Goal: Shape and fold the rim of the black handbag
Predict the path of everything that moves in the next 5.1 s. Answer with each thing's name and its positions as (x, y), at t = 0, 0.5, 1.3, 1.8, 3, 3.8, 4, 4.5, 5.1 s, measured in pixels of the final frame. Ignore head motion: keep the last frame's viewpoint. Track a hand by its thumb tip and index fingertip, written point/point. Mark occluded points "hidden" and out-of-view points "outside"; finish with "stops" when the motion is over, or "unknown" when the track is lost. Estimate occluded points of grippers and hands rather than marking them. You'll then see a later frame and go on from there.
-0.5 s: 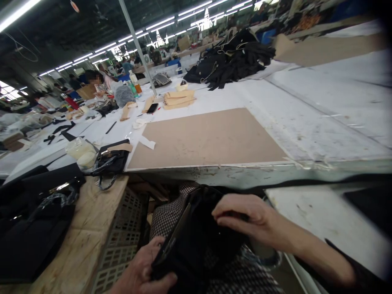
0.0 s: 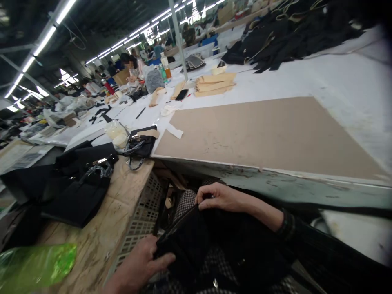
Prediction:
black handbag with lining: (220, 245) (206, 239) (215, 246) (216, 247) (193, 253) (207, 253) (215, 252) (218, 276) (223, 275)
left hand: (171, 255)/(172, 258) (160, 234)/(159, 228) (166, 227)/(166, 229) (167, 227)/(166, 230) (154, 260)/(158, 233) (188, 215)/(185, 212) (196, 218)/(198, 205) (182, 254)/(195, 233) (213, 242)/(214, 238)
right hand: (199, 207)/(200, 206) (187, 201)/(192, 203) (194, 202)/(198, 205) (195, 203)/(199, 205) (186, 215)/(185, 208) (231, 236)/(227, 198) (249, 248)/(254, 217) (260, 253)/(244, 226) (271, 261)/(255, 234)

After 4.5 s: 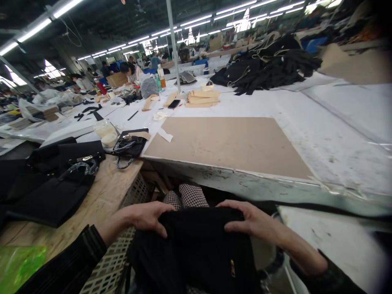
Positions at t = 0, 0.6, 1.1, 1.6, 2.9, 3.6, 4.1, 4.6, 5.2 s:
black handbag with lining: (196, 249) (200, 244) (202, 245) (203, 251) (200, 249) (202, 247) (204, 250) (205, 255) (205, 258)
left hand: (167, 235)/(179, 218) (194, 221)/(194, 218) (193, 229)/(190, 224) (196, 229)/(191, 227) (195, 221)/(190, 221) (195, 212)/(186, 213) (195, 214)/(184, 213) (197, 218)/(204, 220) (198, 223)/(202, 228)
right hand: (228, 228)/(218, 210) (235, 230)/(226, 214) (228, 227)/(220, 219) (219, 218)/(217, 218) (215, 217)/(217, 226) (234, 220)/(227, 217) (235, 227)/(227, 222) (237, 231)/(230, 228) (227, 227)/(232, 236)

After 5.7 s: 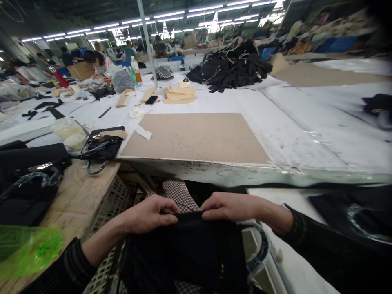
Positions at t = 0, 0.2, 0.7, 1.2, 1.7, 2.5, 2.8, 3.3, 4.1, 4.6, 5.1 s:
black handbag with lining: (187, 253) (189, 251) (189, 233) (197, 224) (200, 226) (203, 228) (202, 231) (201, 233) (200, 232) (200, 231) (202, 229)
left hand: (179, 223)/(181, 223) (182, 220)/(183, 219) (165, 222)/(170, 204) (181, 200)/(179, 203) (187, 206)/(181, 207) (190, 196)/(192, 194) (187, 199)/(189, 202) (190, 209)/(189, 209) (189, 202)/(184, 204) (188, 199)/(183, 201) (192, 202)/(188, 193)
right hand: (205, 223)/(216, 229) (223, 220)/(214, 223) (190, 211)/(185, 210) (200, 202)/(189, 197) (194, 205)/(197, 206) (196, 209)/(193, 203) (197, 209)/(198, 205) (202, 210)/(201, 209) (200, 204)/(207, 208) (201, 200)/(213, 203) (204, 204)/(200, 206)

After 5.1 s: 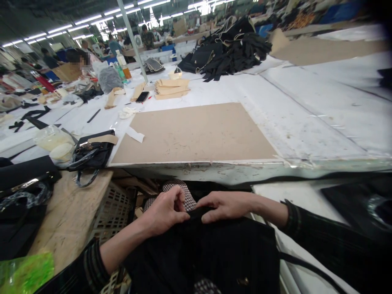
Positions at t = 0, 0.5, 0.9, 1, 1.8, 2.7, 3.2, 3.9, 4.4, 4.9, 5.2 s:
black handbag with lining: (202, 253) (200, 252) (199, 251) (199, 251) (206, 266) (211, 255) (195, 257) (198, 263) (203, 260) (205, 253) (205, 258)
left hand: (189, 217)/(183, 206) (173, 225)/(176, 217) (173, 224)/(175, 222) (173, 222)/(175, 224) (182, 234)/(179, 238) (152, 241)/(152, 248) (138, 247)/(147, 235) (148, 240)/(146, 259) (146, 244)/(144, 262) (148, 231)/(151, 241) (154, 229)/(161, 209)
right hand: (202, 222)/(198, 222) (185, 220)/(182, 223) (184, 217)/(180, 219) (185, 217)/(179, 218) (185, 232)/(185, 231) (185, 219)/(192, 222) (181, 225)/(180, 231) (162, 248)/(165, 242) (176, 235)/(188, 232) (188, 217)/(199, 221) (184, 220)/(191, 223)

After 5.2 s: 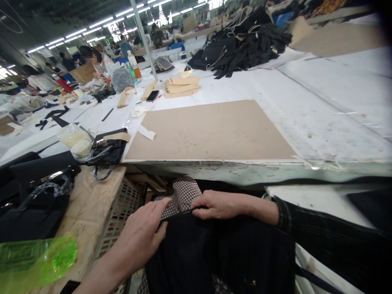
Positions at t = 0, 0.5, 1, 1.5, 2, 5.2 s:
black handbag with lining: (219, 253) (219, 254) (219, 250) (218, 245) (211, 238) (179, 214)
left hand: (169, 222)/(175, 205) (184, 216)/(178, 229) (183, 214)/(181, 229) (185, 215)/(184, 224) (169, 220)/(172, 218) (128, 260)/(154, 231)
right hand: (197, 216)/(204, 220) (208, 213)/(209, 219) (246, 215)/(249, 226) (286, 238)/(288, 256) (274, 230)/(257, 222) unknown

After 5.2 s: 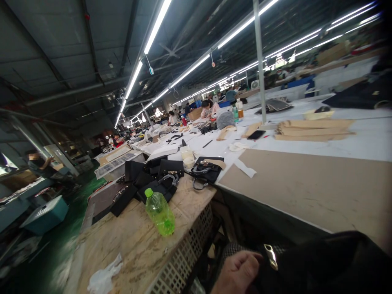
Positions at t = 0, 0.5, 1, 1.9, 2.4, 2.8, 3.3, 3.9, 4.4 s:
black handbag with lining: (318, 265) outside outside outside outside outside outside outside outside
left hand: (256, 256)/(267, 262) outside/(299, 292) (267, 264)/outside (286, 293)/outside (263, 276)/(270, 288) (253, 273)/(261, 279) (250, 272)/(255, 261) (272, 279)/(258, 292) (291, 289)/(277, 293)

